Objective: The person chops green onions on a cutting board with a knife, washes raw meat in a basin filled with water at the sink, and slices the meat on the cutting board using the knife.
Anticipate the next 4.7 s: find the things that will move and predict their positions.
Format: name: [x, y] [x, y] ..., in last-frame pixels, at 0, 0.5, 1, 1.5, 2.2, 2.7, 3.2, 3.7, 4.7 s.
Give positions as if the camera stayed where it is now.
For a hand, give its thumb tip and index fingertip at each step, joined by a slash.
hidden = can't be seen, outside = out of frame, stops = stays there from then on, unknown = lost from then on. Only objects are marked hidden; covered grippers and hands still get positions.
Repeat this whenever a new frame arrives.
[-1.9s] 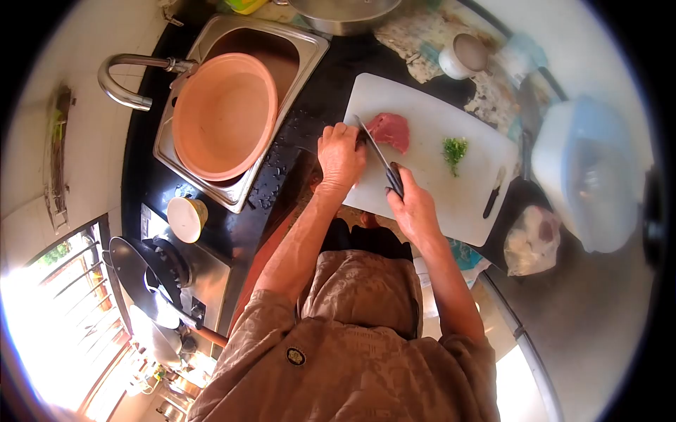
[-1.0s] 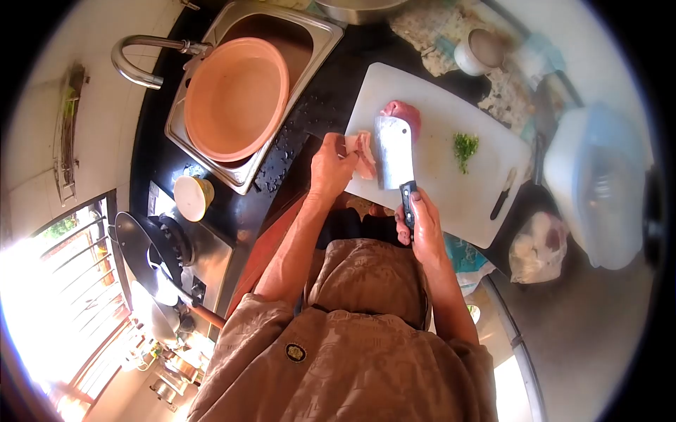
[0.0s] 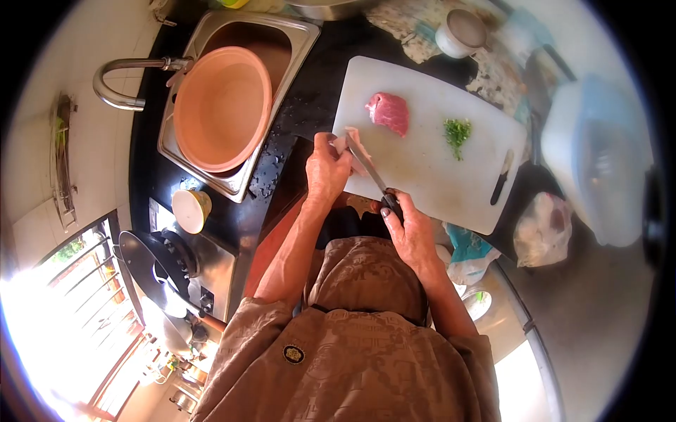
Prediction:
steel cleaver with black handle: [372, 172] [371, 165] [366, 161] [376, 168] [409, 172] [333, 149] [244, 121] [225, 113] [230, 129]
pale fatty strip of raw meat: [354, 151] [353, 147] [356, 150] [359, 152] [368, 160] stops
left hand: [346, 151]/[333, 140] [351, 147]/[338, 138] [351, 149]/[337, 141] [344, 146]/[333, 138] [336, 148]/[335, 139] [288, 144]/[296, 153] [227, 158]/[233, 155] [232, 127]/[234, 126] [195, 115]/[194, 108]
right hand: [386, 209]/[392, 191] [383, 196]/[390, 187] [378, 192]/[386, 182] [388, 198]/[393, 186] [440, 193]/[409, 205] [369, 160]/[343, 182] [258, 111]/[260, 131] [234, 119]/[238, 104] [256, 153]/[251, 130]

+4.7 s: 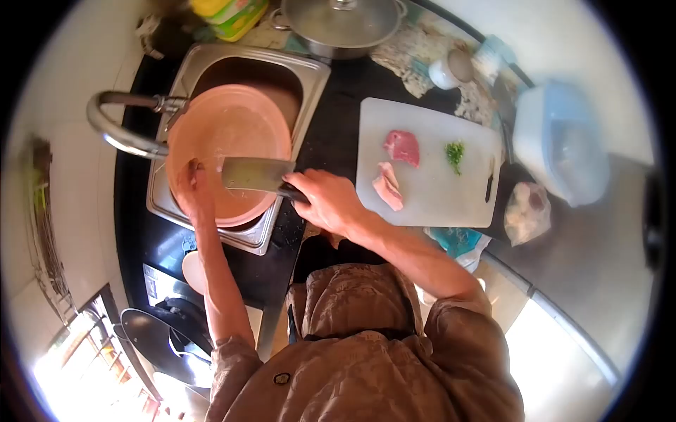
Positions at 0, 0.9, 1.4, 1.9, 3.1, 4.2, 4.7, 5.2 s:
steel cleaver with black handle: [266, 177] [455, 216] [449, 214] [447, 209] [466, 171] [452, 165] [451, 172] [482, 192]
lean red chunk of raw meat: [402, 147] [398, 151] [403, 150] [394, 148] [390, 151] [380, 149] [387, 154] [381, 154]
left hand: [205, 164]/[200, 156] [405, 156]/[402, 137] [422, 142]/[413, 139] [399, 149]/[391, 137] [408, 159]/[412, 148] [417, 164]/[431, 153] [415, 157]/[429, 144] [473, 189]/[477, 177]
right hand: [300, 200]/[292, 177] [464, 243]/[462, 231] [459, 238]/[456, 227] [458, 234]/[454, 226] [472, 191]/[465, 187] [458, 193]/[458, 181] [455, 202]/[460, 185] [478, 219]/[485, 199]

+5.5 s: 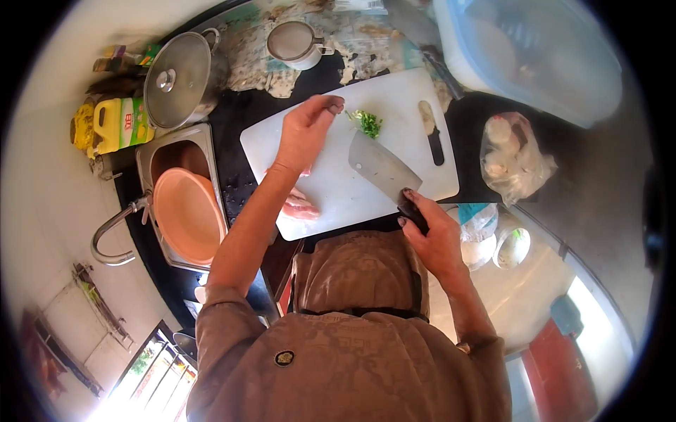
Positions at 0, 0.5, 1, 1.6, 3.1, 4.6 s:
steel cleaver with black handle: [388, 177] [361, 170] [362, 173] [372, 197] [328, 187] [371, 182]
lean red chunk of raw meat: [306, 167] [306, 167] [306, 167] [306, 167] [300, 153] [278, 162]
left hand: [332, 117]/[342, 107] [301, 124]/[305, 108] [291, 139]/[296, 121] [295, 152]/[294, 123] [303, 178]/[305, 162] [346, 157]/[351, 143]
right hand: [408, 217]/[410, 192] [376, 199]/[372, 187] [375, 201]/[372, 201] [380, 226]/[377, 229] [345, 219]/[347, 201] [383, 226]/[384, 197]

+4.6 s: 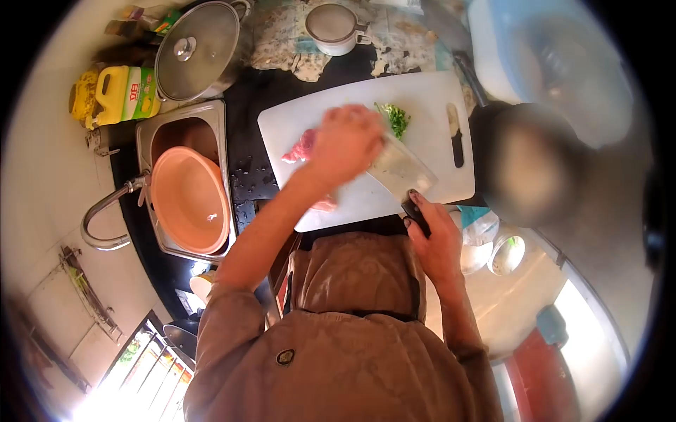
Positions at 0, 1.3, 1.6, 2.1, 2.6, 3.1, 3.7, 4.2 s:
steel cleaver with black handle: [402, 177] [340, 150] [353, 164] [333, 143] [331, 142] [333, 145] [349, 168] [348, 170]
left hand: [378, 149]/[386, 135] [326, 162]/[335, 138] [328, 162]/[336, 136] [324, 165]/[334, 141] [325, 171]/[332, 148] stops
right hand: [411, 223]/[416, 194] [345, 183]/[354, 159] [359, 195]/[366, 170] [343, 180]/[351, 157] [342, 179]/[349, 158] [344, 182]/[350, 160] [356, 200]/[362, 177] [357, 197]/[362, 175]

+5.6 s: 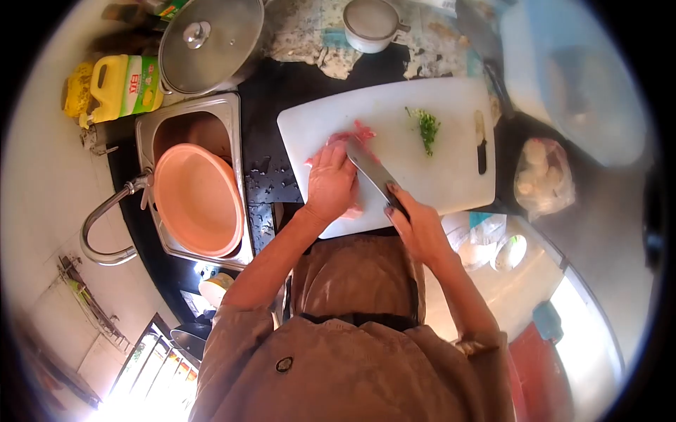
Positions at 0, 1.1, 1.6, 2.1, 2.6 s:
steel cleaver with black handle: [376, 176] [368, 137] [370, 162] [359, 159] [334, 149]
lean red chunk of raw meat: [335, 145] [334, 146] [323, 151] [319, 156] [319, 159]
right hand: [391, 209]/[392, 187] [389, 159]/[376, 153] [392, 194]/[390, 170] [387, 186]/[382, 164] [366, 173]/[360, 152]

